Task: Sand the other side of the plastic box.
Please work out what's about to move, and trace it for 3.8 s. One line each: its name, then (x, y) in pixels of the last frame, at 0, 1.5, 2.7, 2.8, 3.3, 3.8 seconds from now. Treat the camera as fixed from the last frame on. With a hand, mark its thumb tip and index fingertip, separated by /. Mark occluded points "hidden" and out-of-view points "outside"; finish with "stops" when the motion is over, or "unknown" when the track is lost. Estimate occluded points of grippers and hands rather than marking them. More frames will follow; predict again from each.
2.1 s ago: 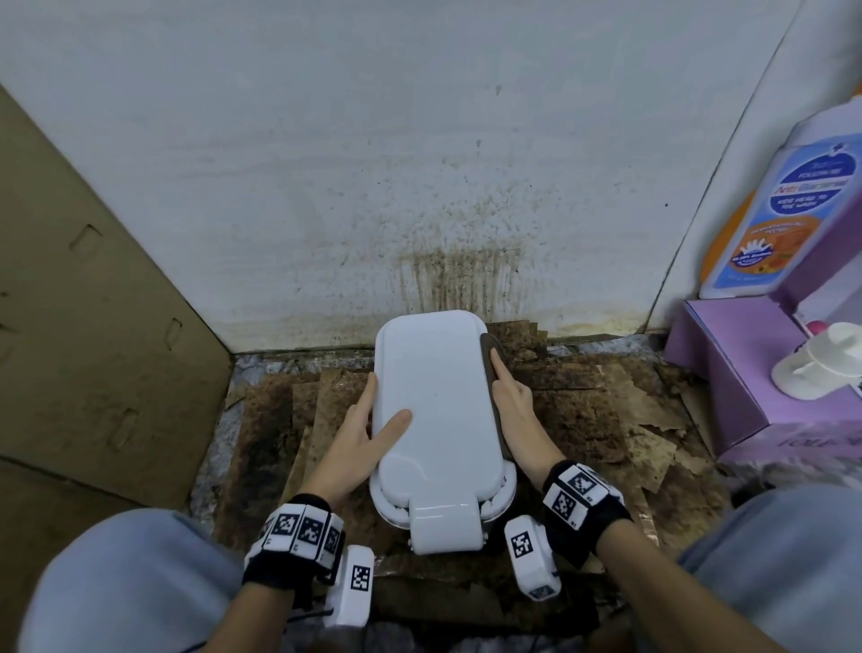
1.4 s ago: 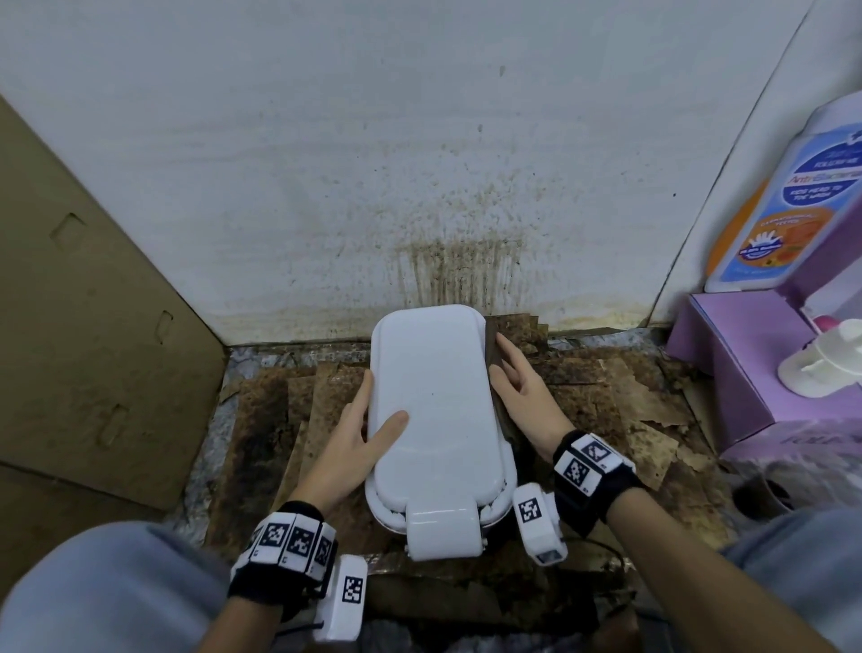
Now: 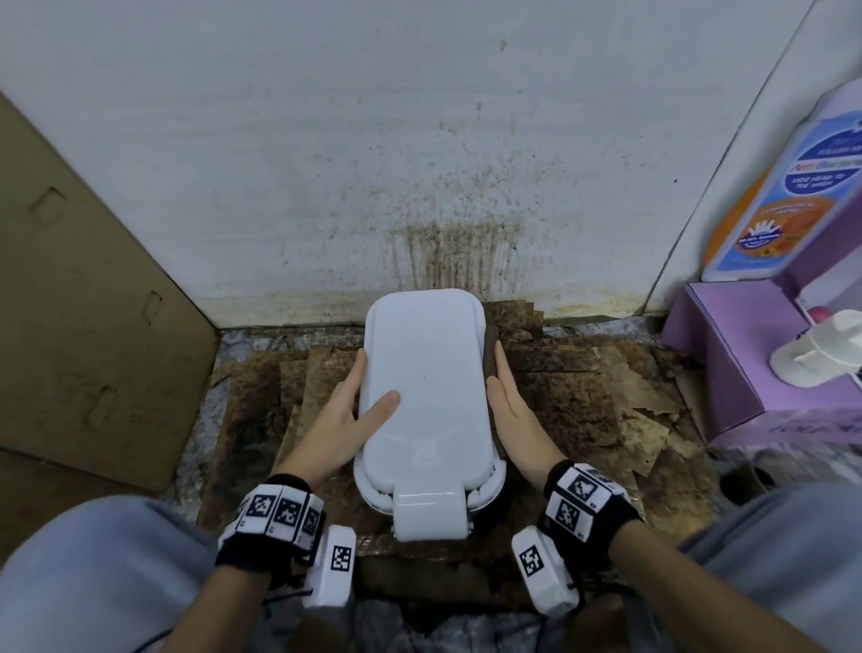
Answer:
grey plastic box with white lid: (428, 408) (359, 415) (346, 411) stops
dark brown sandpaper: (490, 361) (385, 399) (396, 407) (425, 418) (450, 436) (380, 393)
left hand: (397, 390)/(364, 342) (341, 404)/(326, 356) (313, 401)/(301, 357) stops
right hand: (490, 369)/(504, 333) (378, 433)/(382, 391) (395, 437)/(398, 401) (422, 443)/(428, 412) (445, 450)/(456, 426) (371, 427)/(383, 387)

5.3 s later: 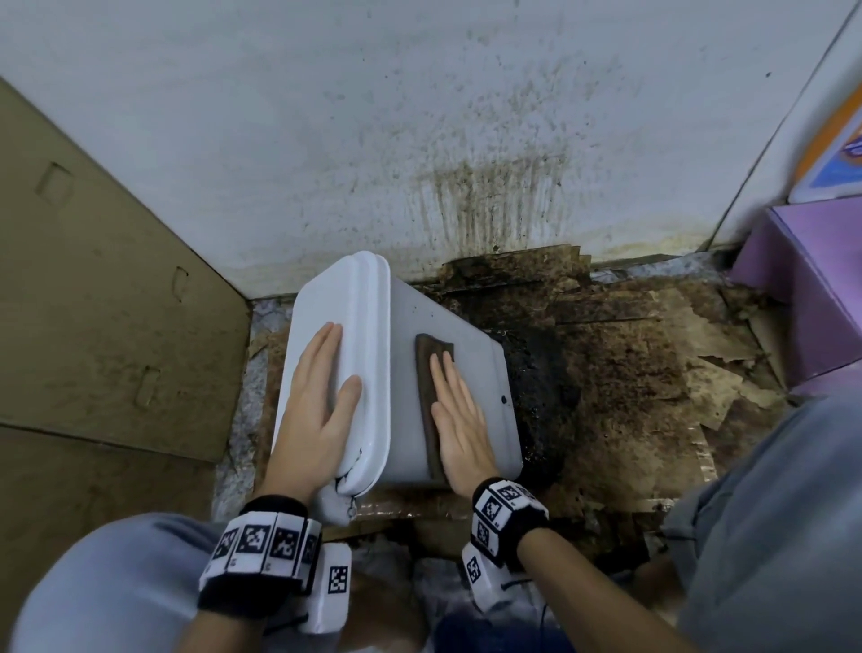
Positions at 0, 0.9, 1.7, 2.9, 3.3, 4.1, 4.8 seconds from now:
dark brown sandpaper: (430, 366) (405, 332) (467, 341) (447, 328) (486, 359) (437, 367) (399, 368)
right hand: (441, 401)/(437, 358) (396, 367)/(407, 324) (466, 354)/(476, 338) (445, 345)/(454, 320) (482, 370)/(488, 360) (435, 403)/(442, 364) (396, 414)/(401, 363)

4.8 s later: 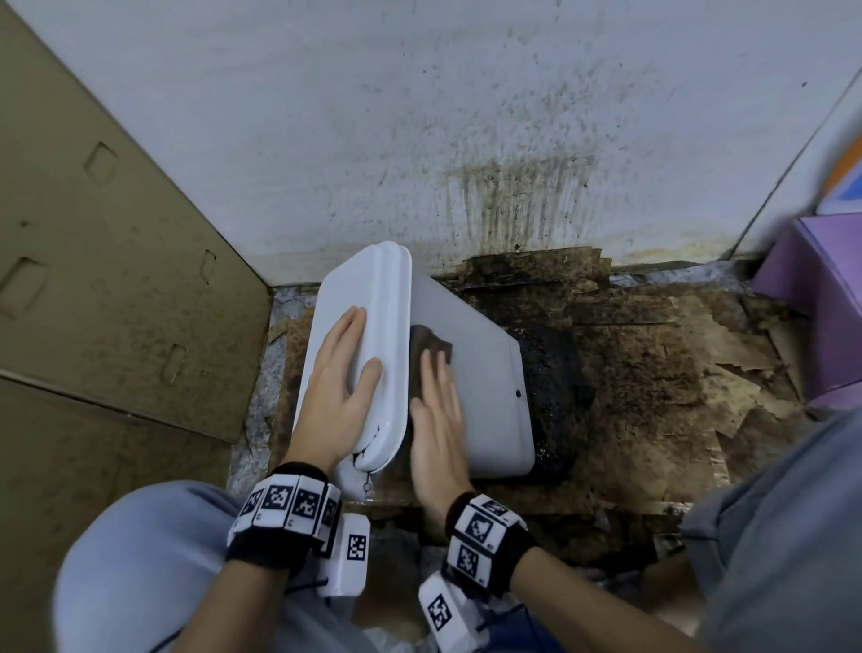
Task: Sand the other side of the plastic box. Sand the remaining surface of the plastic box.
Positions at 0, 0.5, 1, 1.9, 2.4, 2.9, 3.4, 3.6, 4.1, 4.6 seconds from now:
grey plastic box with white lid: (405, 372) (409, 370) (412, 369) (412, 369) (411, 370) (414, 371) (421, 365) (441, 369) (493, 366) (503, 365)
dark brown sandpaper: (426, 353) (496, 390) (497, 388) (502, 392) (462, 360) (453, 331) (462, 313) (503, 309) (568, 327) (578, 324)
left hand: (374, 354)/(361, 311) (375, 358)/(363, 312) (380, 355)/(366, 310) (382, 354)/(367, 308) (382, 354)/(367, 307) (395, 353)/(378, 304) (426, 339)/(418, 299) (462, 333)/(447, 285) (465, 349)/(397, 334) (484, 349)/(423, 318)
right hand: (422, 397)/(427, 348) (496, 420)/(500, 387) (488, 410)/(500, 385) (498, 413)/(509, 385) (449, 389)/(464, 353) (453, 354)/(460, 321) (462, 333)/(469, 290) (480, 336)/(509, 287) (512, 356)/(571, 292) (511, 364)/(586, 296)

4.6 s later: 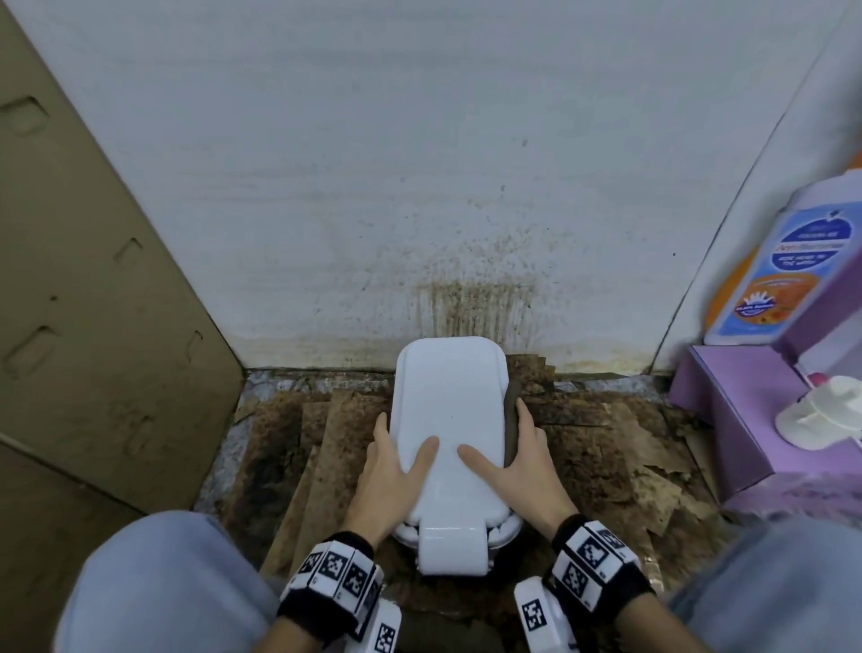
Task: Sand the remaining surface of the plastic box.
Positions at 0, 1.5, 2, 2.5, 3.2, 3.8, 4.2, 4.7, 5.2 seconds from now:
grey plastic box with white lid: (453, 446) (449, 446) (449, 451) (442, 449) (448, 446) (438, 447) (404, 437) (380, 432) (359, 431)
dark brown sandpaper: (512, 415) (524, 358) (558, 411) (545, 395) (556, 400) (545, 414) (503, 395) (468, 369) (393, 378)
left hand: (437, 430)/(389, 403) (407, 455)/(383, 477) (381, 420)/(375, 416) (350, 427)/(331, 436) (371, 424)/(318, 409) (347, 406)/(314, 388) (445, 400)/(432, 367) (403, 389)/(396, 348) (352, 392)/(351, 352)
right hand: (458, 444)/(520, 394) (495, 372)/(512, 336) (513, 411)/(565, 394) (524, 384)/(543, 374) (524, 393)/(549, 374) (540, 414)/(555, 401) (517, 399)/(509, 378) (478, 375)/(478, 354) (393, 390)/(403, 356)

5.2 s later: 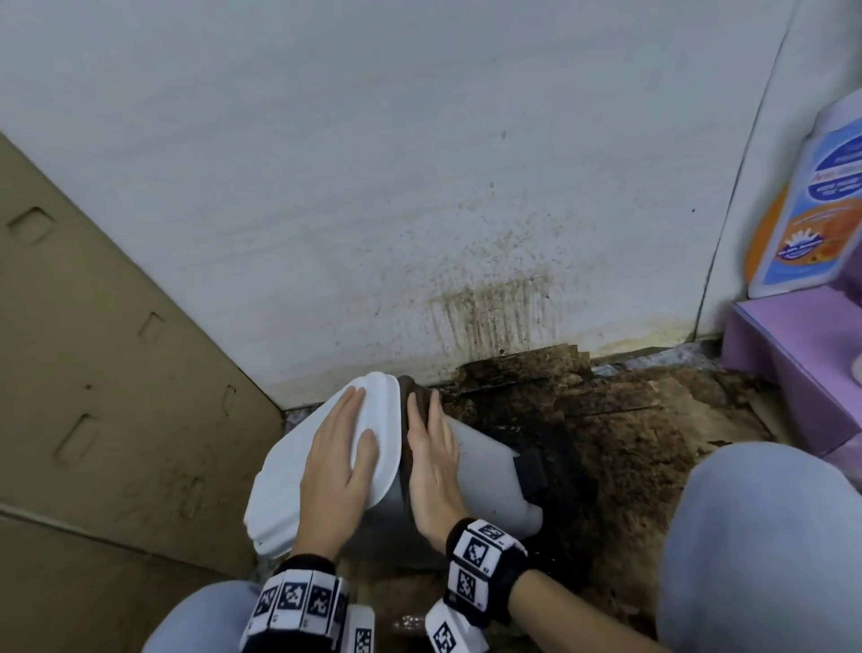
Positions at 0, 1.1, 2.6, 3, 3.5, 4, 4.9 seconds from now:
dark brown sandpaper: (409, 409) (467, 449) (403, 425) (463, 448) (386, 412) (477, 449) (429, 426)
left hand: (369, 433)/(363, 390) (338, 433)/(334, 394) (337, 441)/(333, 402) (339, 441)/(336, 401) (341, 440)/(338, 401) (365, 430)/(363, 389) (360, 435)/(356, 394)
right hand: (411, 422)/(415, 385) (473, 466)/(476, 430) (413, 432)/(408, 400) (470, 442)/(470, 421) (398, 429)/(394, 390) (486, 458)/(486, 430) (437, 441)/(439, 405)

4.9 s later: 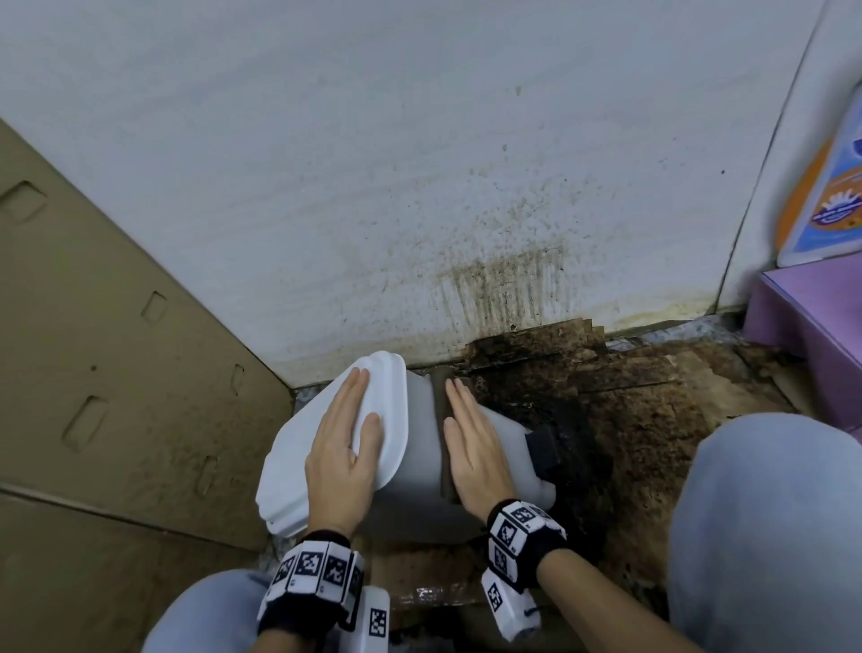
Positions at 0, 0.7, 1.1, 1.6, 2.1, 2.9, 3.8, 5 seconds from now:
dark brown sandpaper: (442, 404) (412, 393) (447, 404) (478, 418) (435, 398) (445, 403) (464, 416) (459, 355)
left hand: (371, 414)/(366, 373) (364, 419)/(357, 377) (375, 419)/(370, 377) (382, 416)/(377, 373) (388, 409)/(383, 370) (378, 410)/(373, 369) (375, 411)/(370, 370) (423, 398)/(412, 359)
right hand: (451, 420)/(451, 383) (422, 413)/(422, 374) (458, 400)/(451, 379) (487, 412)/(483, 390) (454, 417)/(445, 380) (453, 426)/(455, 389) (470, 422)/(473, 395) (455, 374)/(461, 331)

